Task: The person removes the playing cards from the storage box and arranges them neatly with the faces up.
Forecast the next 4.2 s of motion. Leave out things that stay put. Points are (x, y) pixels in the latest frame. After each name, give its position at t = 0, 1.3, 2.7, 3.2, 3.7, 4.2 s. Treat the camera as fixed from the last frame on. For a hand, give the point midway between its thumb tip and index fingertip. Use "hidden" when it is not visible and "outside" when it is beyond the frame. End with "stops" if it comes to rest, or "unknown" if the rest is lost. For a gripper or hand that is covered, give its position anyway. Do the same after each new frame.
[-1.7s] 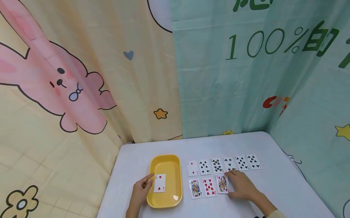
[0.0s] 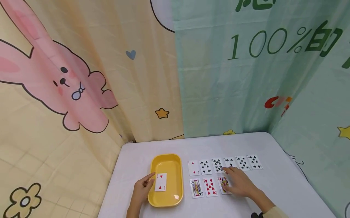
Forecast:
right hand: (222, 179) (167, 172) (161, 185) (160, 185) (163, 184) (164, 183)

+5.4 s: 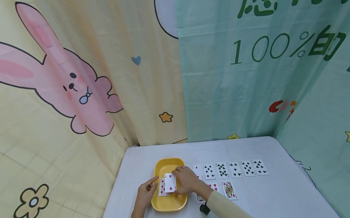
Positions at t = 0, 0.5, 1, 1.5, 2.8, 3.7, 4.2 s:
two of hearts card: (171, 182) (177, 178) (192, 174) (213, 173) (244, 187) stops
right hand: (170, 184) (177, 180) (193, 175) (213, 174) (245, 189) (243, 186) (226, 174)

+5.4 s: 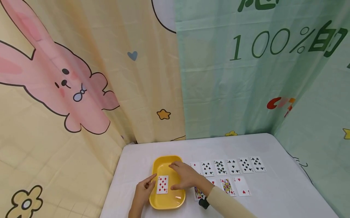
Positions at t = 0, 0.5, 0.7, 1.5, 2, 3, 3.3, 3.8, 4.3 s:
eight of diamonds card: (162, 185) (162, 185) (162, 185) (163, 187) (172, 178) (209, 172) (222, 173) (243, 177) (255, 183)
right hand: (168, 178) (164, 185) (163, 188) (163, 189) (172, 180) (210, 173) (223, 174) (245, 180) (258, 186)

